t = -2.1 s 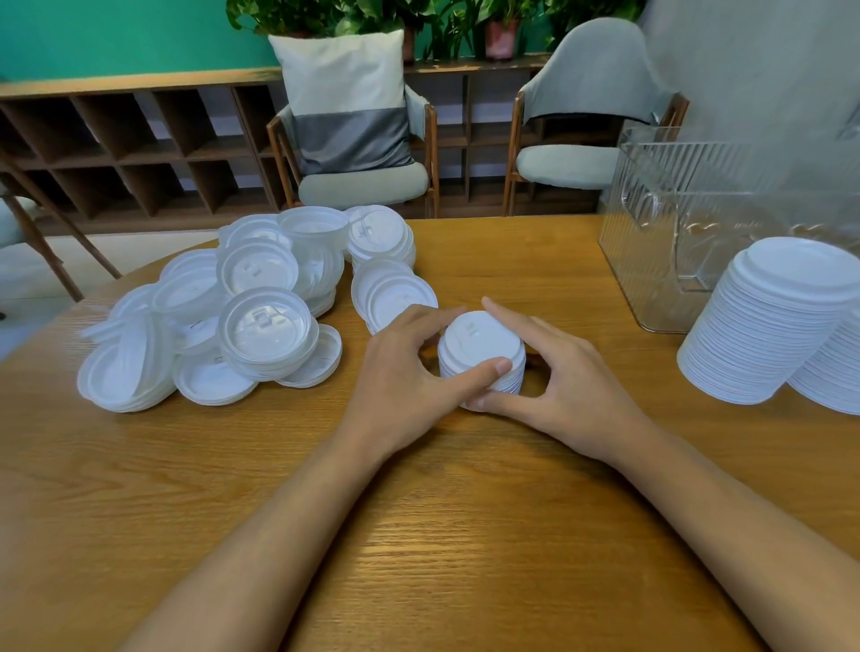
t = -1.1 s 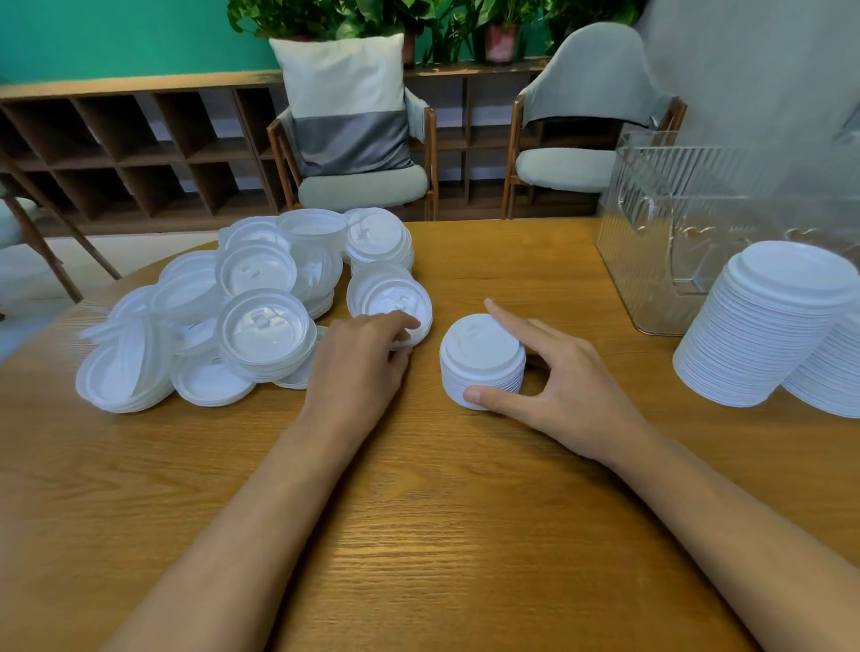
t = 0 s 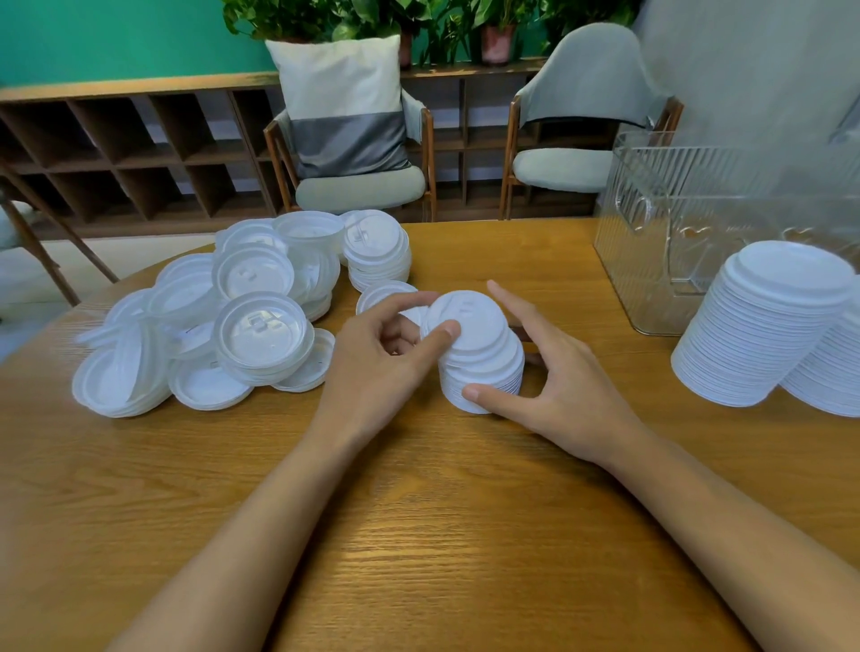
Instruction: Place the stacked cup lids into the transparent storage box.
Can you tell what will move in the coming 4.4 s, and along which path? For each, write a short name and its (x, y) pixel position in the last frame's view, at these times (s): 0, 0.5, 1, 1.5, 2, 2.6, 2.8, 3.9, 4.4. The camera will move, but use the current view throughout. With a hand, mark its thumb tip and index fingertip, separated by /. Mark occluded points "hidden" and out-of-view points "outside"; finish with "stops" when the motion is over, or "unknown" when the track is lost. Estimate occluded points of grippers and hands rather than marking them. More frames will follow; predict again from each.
white plastic cup lid: (464, 324) (477, 342) (477, 347) (485, 341) (485, 342) hidden hidden hidden hidden
white plastic cup lid: (387, 301) (387, 301) (387, 301) (395, 314) (411, 304) (470, 336) (474, 342) (485, 338) (485, 338)
white plastic cup lid: hidden hidden hidden hidden hidden (382, 323) (382, 323) (392, 323) (412, 299)
left hand: (451, 323)/(443, 301) (484, 364)/(467, 311) (494, 374)/(460, 331) (402, 348)/(412, 328) (420, 314)/(416, 293) (439, 316)/(454, 319) (459, 322)/(466, 312) (396, 345)/(410, 326) (394, 304)/(402, 272)
right hand: (468, 393)/(488, 283) (469, 396)/(482, 293) (470, 407)/(482, 298) (473, 391)/(490, 297) (473, 388)/(488, 298) (465, 392)/(483, 283) (462, 396)/(473, 302) (473, 392)/(491, 294) (471, 384)/(487, 298)

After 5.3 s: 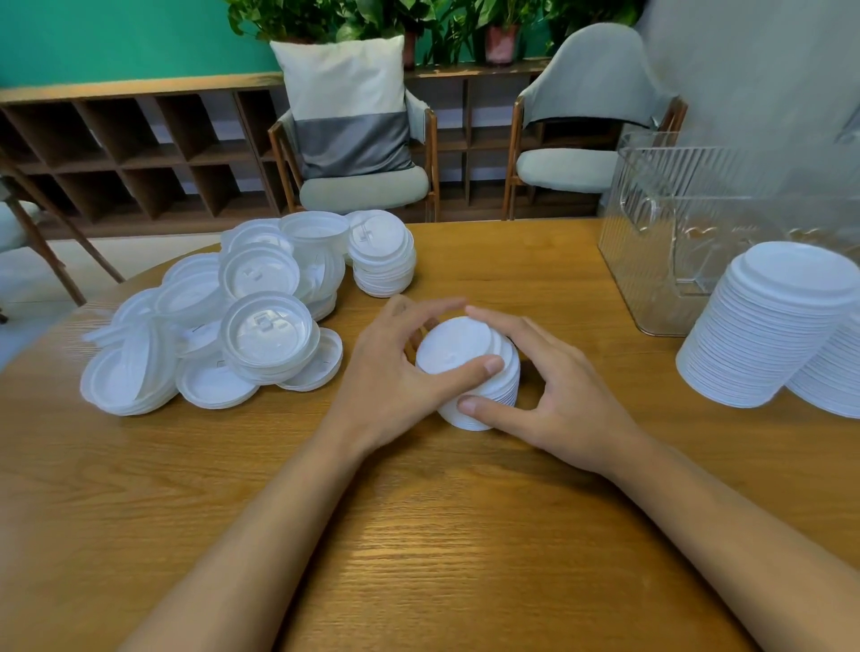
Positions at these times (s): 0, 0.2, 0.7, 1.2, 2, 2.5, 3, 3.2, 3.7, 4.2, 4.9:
short stack of white cup lids: (481, 387) (476, 383) (477, 382) (475, 378) (475, 378) (441, 384) (386, 376) (388, 377) (431, 360) (427, 357) (422, 369)
white plastic cup lid: (458, 351) (470, 346) (473, 347) (474, 352) (475, 353) (437, 359) (378, 353) (378, 354) (425, 338) (420, 333) hidden
white plastic cup lid: (267, 329) (267, 329) (267, 329) (267, 329) (267, 329) (267, 329) (268, 328) (297, 333) (368, 310) (352, 289) (413, 333)
left hand: (493, 362)/(471, 303) (470, 376)/(459, 274) (473, 373)/(452, 271) (496, 381)/(466, 283) (489, 390)/(473, 308) (364, 332)/(367, 314) (275, 377)/(277, 353) (287, 380)/(305, 359) (372, 343)/(364, 335) (342, 320)/(321, 269) (410, 351)/(383, 314)
right hand: (466, 406)/(469, 311) (466, 408)/(470, 306) (468, 406)/(473, 308) (470, 417)/(473, 311) (470, 420)/(474, 317) (434, 427)/(436, 319) (377, 420)/(382, 316) (379, 424)/(382, 319) (419, 399)/(429, 302) (414, 386)/(429, 299) (409, 393)/(424, 300)

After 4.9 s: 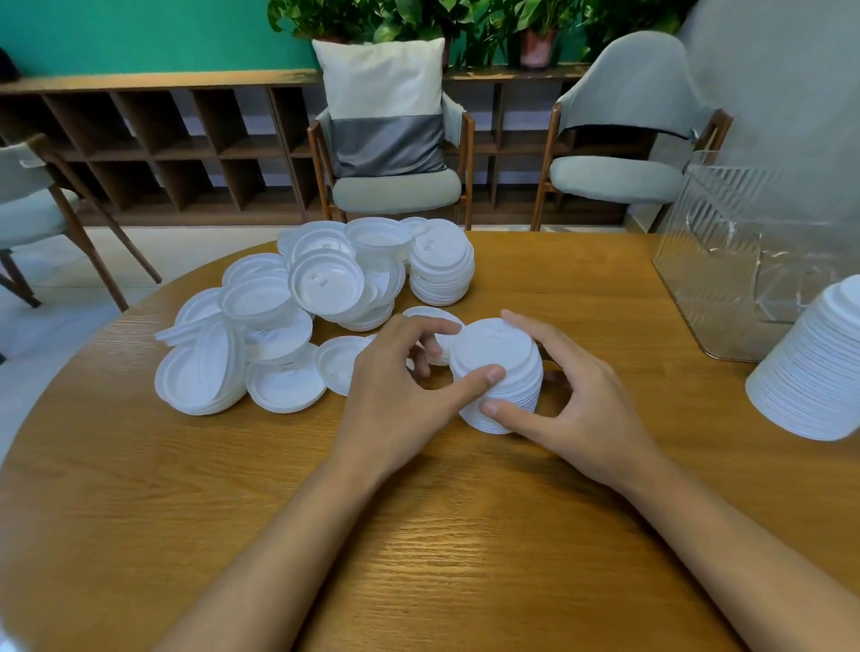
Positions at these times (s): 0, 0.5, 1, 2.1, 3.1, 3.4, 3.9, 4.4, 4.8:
short stack of white cup lids: (500, 386) (491, 387) (496, 384) (508, 375) (501, 391) (498, 391) (496, 387) (513, 374) (512, 374)
white plastic cup lid: (431, 327) (431, 327) (431, 327) (443, 336) (489, 341) (503, 360) (507, 366) (522, 354) (520, 356)
white plastic cup lid: hidden hidden hidden hidden hidden (438, 361) (438, 361) (440, 348) (431, 321)
left hand: (492, 368)/(462, 329) (505, 386)/(475, 327) (459, 342)/(460, 326) (446, 367)/(434, 353) (460, 329)/(455, 306) (503, 361)/(477, 327) (509, 387)/(486, 333) (444, 387)/(448, 370) (417, 325)/(420, 323)
right hand: (487, 410)/(502, 316) (483, 423)/(498, 313) (481, 421)/(494, 324) (490, 408)/(511, 315) (483, 406)/(515, 291) (481, 411)/(493, 320) (482, 427)/(495, 316) (492, 402)/(513, 315) (491, 406)/(510, 318)

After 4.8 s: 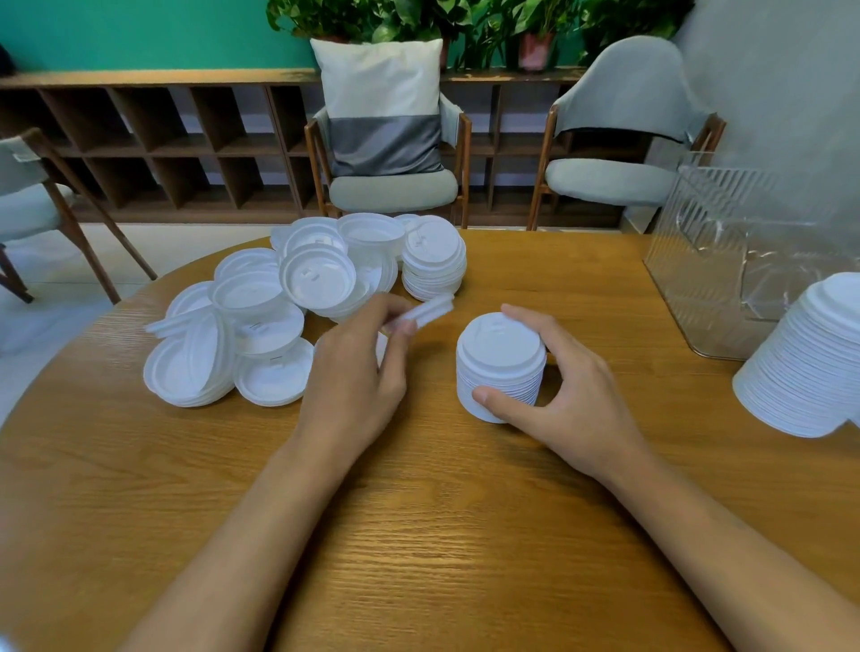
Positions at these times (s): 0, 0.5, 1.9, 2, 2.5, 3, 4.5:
short stack of white cup lids: (500, 368) (482, 386) (476, 390) (475, 389) (474, 389) (482, 376) (478, 390)
white plastic cup lid: (501, 343) (488, 360) hidden hidden hidden hidden hidden
white plastic cup lid: (421, 315) (426, 341) (473, 357) (473, 357) (472, 358) (482, 349) hidden
white plastic cup lid: (345, 349) (345, 349) (345, 349) (345, 349) (345, 349) (391, 347) (461, 355)
left hand: (406, 319)/(409, 316) (390, 293)/(408, 289) (501, 378)/(470, 304) (503, 380)/(471, 306) (493, 369)/(471, 309) (402, 383)/(416, 359) (448, 377)/(458, 310)
right hand: (479, 399)/(500, 313) (465, 415)/(489, 300) (462, 425)/(477, 319) (464, 422)/(479, 319) (462, 424)/(478, 321) (466, 414)/(487, 310) (462, 407)/(473, 316)

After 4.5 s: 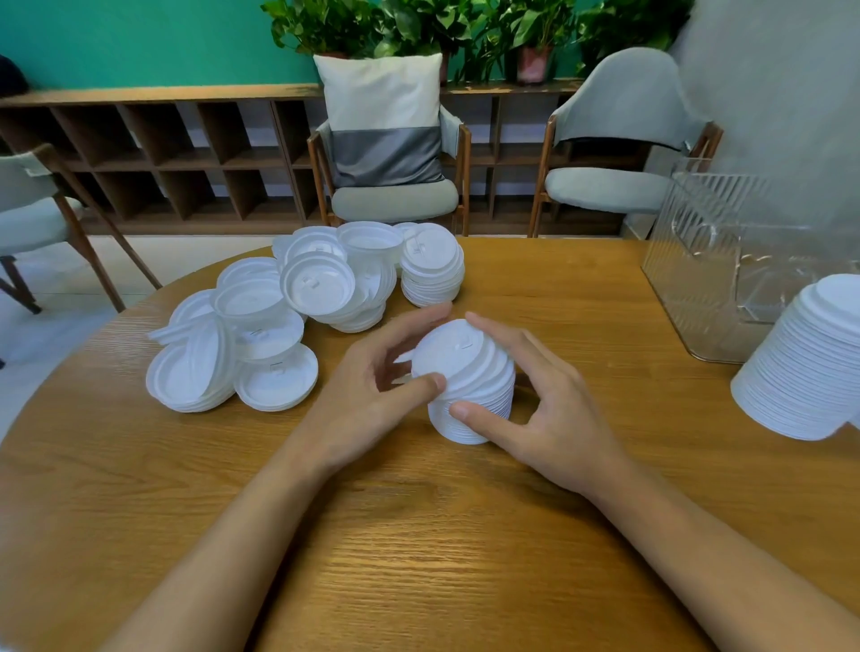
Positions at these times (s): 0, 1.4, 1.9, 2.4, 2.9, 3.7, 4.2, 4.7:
short stack of white cup lids: (474, 393) (477, 379) (485, 376) (482, 378) (460, 400) (462, 392) (462, 391) (410, 385)
white plastic cup lid: (450, 354) (476, 350) (485, 347) (482, 350) hidden hidden hidden hidden
white plastic cup lid: (404, 367) (397, 355) (411, 345) (392, 316) (448, 355) (460, 359) (460, 361) (403, 352)
left hand: (444, 380)/(454, 314) (425, 347)/(422, 336) (411, 370)/(408, 360) (347, 300)/(375, 296) (422, 325)/(429, 333) (489, 391)/(463, 334) (406, 332)/(412, 313) (305, 409)/(298, 395)
right hand: (458, 410)/(468, 320) (460, 414)/(476, 322) (466, 406)/(485, 318) (462, 398)/(480, 321) (444, 418)/(456, 318) (449, 430)/(459, 328) (441, 436)/(459, 329) (387, 433)/(404, 325)

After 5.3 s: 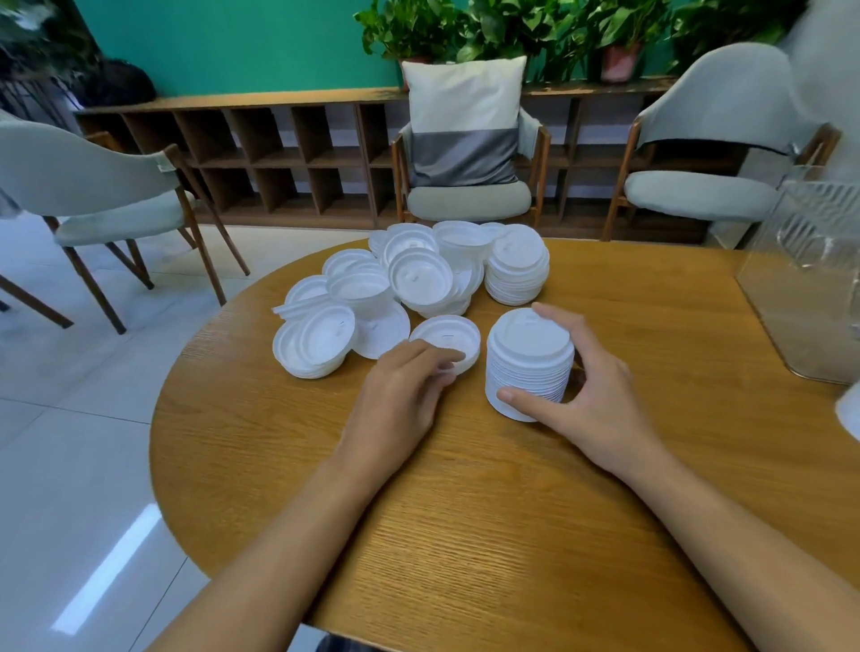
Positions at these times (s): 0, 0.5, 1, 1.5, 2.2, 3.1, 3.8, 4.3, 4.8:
short stack of white cup lids: (528, 366) (524, 367) (525, 368) (518, 379) (516, 374) (526, 369) (513, 382) (510, 385) (505, 380)
white plastic cup lid: (446, 340) (438, 303) (489, 306) (509, 332) (515, 339) (530, 338) hidden hidden hidden
white plastic cup lid: (449, 360) (435, 350) (435, 350) (435, 350) (435, 350) (462, 313) (509, 337) (512, 341) (512, 345)
left hand: (445, 374)/(455, 356) (433, 322)/(425, 307) (472, 314)/(465, 278) (509, 353)/(495, 301) (524, 368)/(502, 319) (445, 322)/(444, 301) (490, 332)/(478, 329) (512, 372)/(495, 314) (528, 371)/(494, 328)
right hand: (502, 400)/(529, 313) (499, 396)/(526, 313) (506, 388)/(543, 289) (500, 398)/(523, 316) (497, 405)/(516, 318) (508, 385)/(525, 313) (491, 391)/(517, 306) (491, 393)/(527, 297) (488, 401)/(511, 318)

